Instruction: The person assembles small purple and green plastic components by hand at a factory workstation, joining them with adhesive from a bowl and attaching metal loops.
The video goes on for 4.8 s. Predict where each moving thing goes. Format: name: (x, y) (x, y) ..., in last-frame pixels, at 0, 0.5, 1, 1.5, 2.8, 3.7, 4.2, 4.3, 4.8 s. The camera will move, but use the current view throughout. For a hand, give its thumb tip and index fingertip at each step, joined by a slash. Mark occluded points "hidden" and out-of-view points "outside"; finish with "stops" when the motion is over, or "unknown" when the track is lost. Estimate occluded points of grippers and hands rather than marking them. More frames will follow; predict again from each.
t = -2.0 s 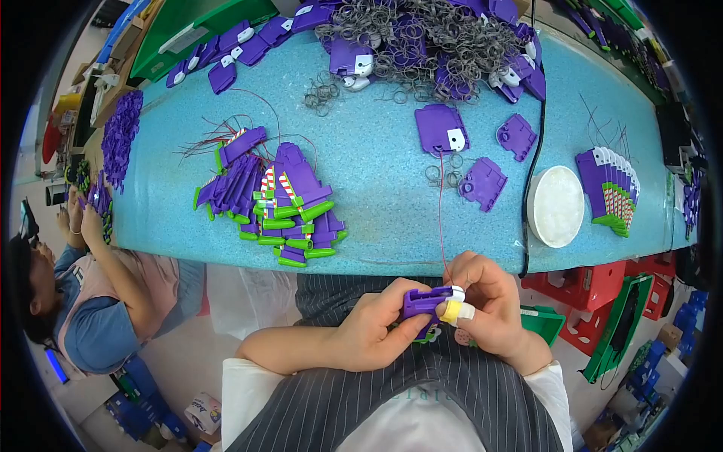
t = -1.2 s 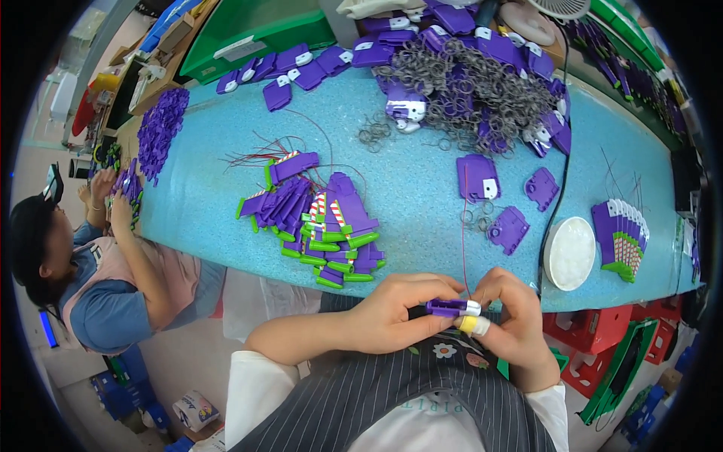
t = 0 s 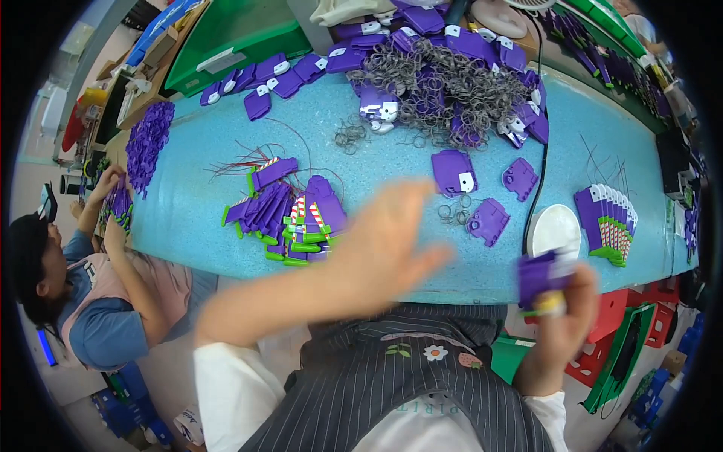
purple and green toy wing assembly: (544, 277) (590, 211) (583, 213) stops
purple cover with white corner: (378, 104) (383, 107) (369, 116) (416, 277) (428, 240) stops
purple backing plate: hidden hidden hidden (410, 280) (375, 243) (400, 277) (398, 273) (400, 276) (404, 284)
purple wing with green tip and wire: hidden hidden hidden hidden (435, 283) (391, 321) (399, 310) stops
left hand: (437, 239)/(423, 196) (359, 116)/(358, 101) (372, 132)/(345, 107) (387, 309)/(389, 247) (362, 252)/(380, 231) (398, 284)/(410, 269) (399, 288)/(409, 261) (397, 295)/(408, 265) (403, 300)/(413, 276)
right hand: (545, 289)/(561, 264) (596, 217)/(605, 209) (527, 264)/(538, 252) (416, 316)/(417, 245) (436, 332)/(442, 296) (485, 261)/(476, 242) (444, 286)/(441, 257) (440, 288)/(438, 257) (447, 284)/(440, 262)

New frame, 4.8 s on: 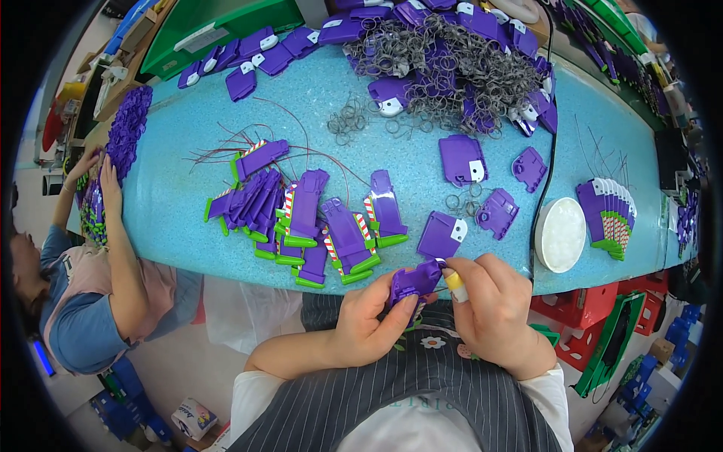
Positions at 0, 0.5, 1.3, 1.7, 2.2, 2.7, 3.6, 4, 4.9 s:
purple backing plate: (415, 281) (417, 293) (414, 289) (415, 289) (416, 287) (420, 295) (394, 278) (365, 255) (421, 301)
purple wing with green tip and wire: (416, 310) (411, 327) (406, 317) (407, 327) (406, 331) (398, 320) (374, 311) (384, 302) (417, 339)
left hand: (413, 298)/(423, 272) (415, 312)/(421, 283) (408, 305)/(413, 281) (411, 304)/(424, 280) (411, 305)/(426, 283) (415, 310)/(421, 283) (391, 298)/(389, 267) (370, 279)/(372, 241) (413, 322)/(435, 294)
right hand: (461, 282)/(455, 259) (439, 300)/(460, 264) (448, 299)/(453, 295) (451, 288)/(461, 277) (441, 302)/(450, 278) (441, 297)/(454, 273) (418, 286)/(410, 263) (384, 268)/(387, 247) (603, 251)/(603, 246)

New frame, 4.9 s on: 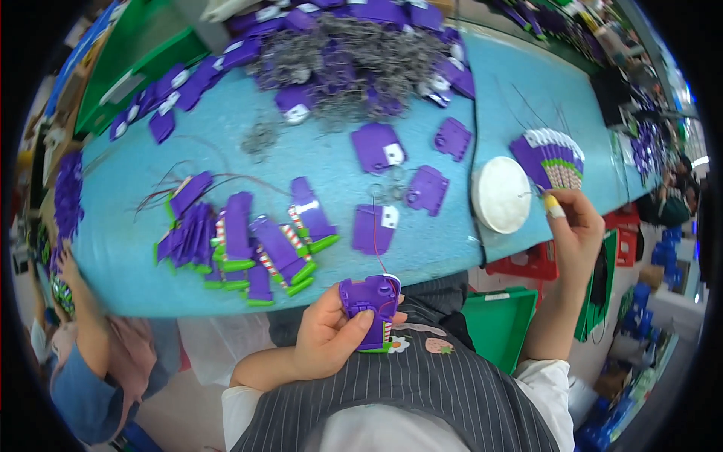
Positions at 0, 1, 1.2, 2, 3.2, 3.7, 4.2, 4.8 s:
purple cover with white corner: (374, 228) (374, 228) (374, 228) (432, 254) (394, 301) (375, 270) (373, 271) (532, 143)
purple backing plate: (368, 296) (400, 285) (405, 305) (370, 301) (399, 309) (366, 279) (367, 287) hidden
purple wing with green tip and wire: (375, 333) (398, 326) (393, 331) (377, 349) (394, 324) (400, 295) (395, 290) (538, 175)
metal loop spring: (534, 193) (424, 279) (425, 299) (381, 286) hidden hidden hidden hidden
left hand: (367, 317)/(381, 287) (397, 308)/(406, 274) (392, 325)/(407, 299) (376, 334)/(379, 292) (396, 323)/(400, 303) (378, 278)/(381, 263) (381, 285)/(378, 269) (139, 109)/(132, 114)
right hand: (551, 203)/(550, 198) (439, 291)/(436, 274) (446, 288)/(446, 266) (449, 257)/(459, 239) (412, 310)/(427, 293) (411, 301)/(407, 285) (401, 291)/(406, 283) (546, 163)/(548, 154)

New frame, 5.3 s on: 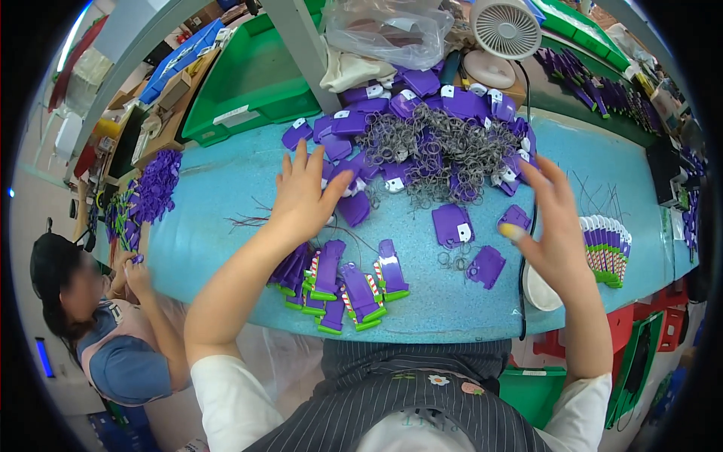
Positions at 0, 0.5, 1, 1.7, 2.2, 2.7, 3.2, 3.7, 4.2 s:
purple cover with white corner: hidden hidden hidden hidden hidden hidden (356, 168) (427, 311) (462, 341)
tangle of metal springs: (441, 149) (445, 158) (471, 131) (462, 181) (462, 181) (484, 167) (446, 148) (457, 162) (457, 162)
cream cloth: (352, 71) (352, 71) (352, 71) (368, 56) (353, 63) (372, 71) stops
left hand: (342, 177)/(314, 147) (447, 83)/(445, 66) (444, 139)/(438, 100) (376, 75)/(378, 70) (389, 79)/(383, 80) (352, 161)/(337, 127) (373, 216)/(375, 198) (393, 295)/(415, 296) (435, 382)/(444, 350)
right hand: (513, 227)/(526, 166) (438, 167)/(421, 136) (486, 105)/(495, 76) (407, 84)/(414, 65) (388, 133)/(406, 116) (450, 192)/(422, 156) (417, 143)/(406, 108) (436, 365)/(443, 254) (442, 373)/(475, 317)

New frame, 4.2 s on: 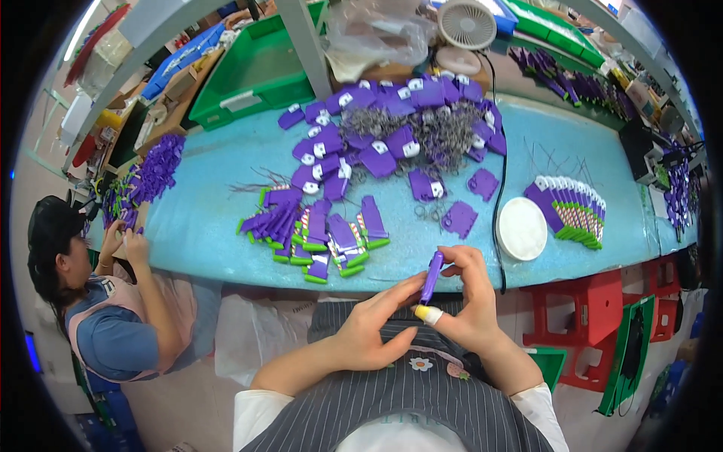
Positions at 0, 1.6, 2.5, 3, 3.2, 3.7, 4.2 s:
purple cover with white corner: (434, 278) (425, 241) stops
purple backing plate: (428, 278) (385, 251) (392, 273) (398, 270) (403, 278) (395, 267) (396, 263)
purple wing with green tip and wire: hidden (390, 287) (395, 304) (385, 289) (389, 296) (396, 306) (405, 291)
left hand: (413, 322)/(416, 282) (374, 255)/(390, 247) (390, 288)/(401, 268) (400, 288)/(400, 263) (402, 297)/(405, 269) (399, 279)/(405, 261) (398, 279)/(398, 257)
right hand: (418, 311)/(442, 250) (411, 322)/(401, 306) (422, 282)/(420, 254) (424, 271)/(424, 247) (416, 268)/(421, 244) (433, 252)/(436, 224) (408, 271)/(403, 258)

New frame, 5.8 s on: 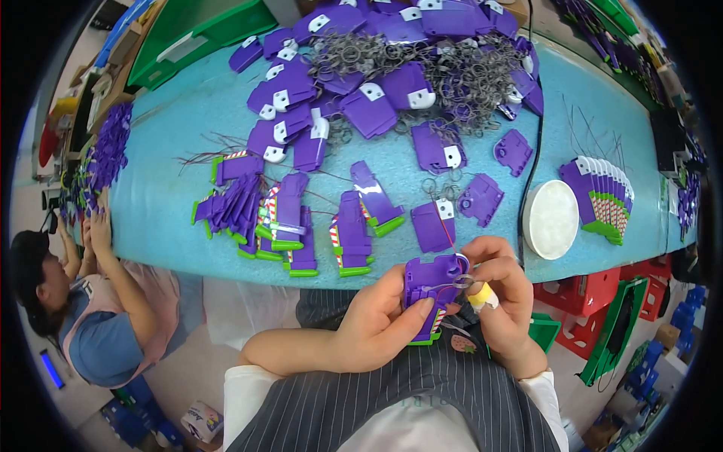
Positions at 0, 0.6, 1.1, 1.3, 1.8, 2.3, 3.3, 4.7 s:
purple cover with white corner: (434, 225) (434, 225) (446, 246) (462, 314) (429, 292) (435, 307) (418, 287) (573, 174)
purple backing plate: (434, 278) (441, 337) (401, 290) (416, 297) (417, 298) (432, 319) (408, 297) hidden
purple wing with green tip and wire: (427, 325) (420, 353) (402, 341) (411, 346) (415, 341) (427, 333) hidden (583, 206)
purple cover with white corner: (368, 110) (368, 110) (368, 110) (368, 110) (368, 110) (368, 110) (368, 110) (427, 291)
metal loop spring: (463, 281) (464, 343) (416, 277) (432, 285) hidden hidden hidden hidden
left hand: (426, 305)/(445, 270) (418, 346)/(443, 329) (401, 326)/(413, 282) (411, 333)/(426, 287) (422, 324)/(434, 295) (424, 328)/(431, 305) (428, 302)/(423, 278) (386, 285)/(397, 257)
right hand: (473, 293)/(473, 280) (475, 324)/(465, 308) (457, 258)/(466, 233) (466, 311)/(476, 286) (438, 301)/(441, 274) (443, 323)/(454, 309) (438, 306)/(438, 287) (420, 308)/(436, 249)

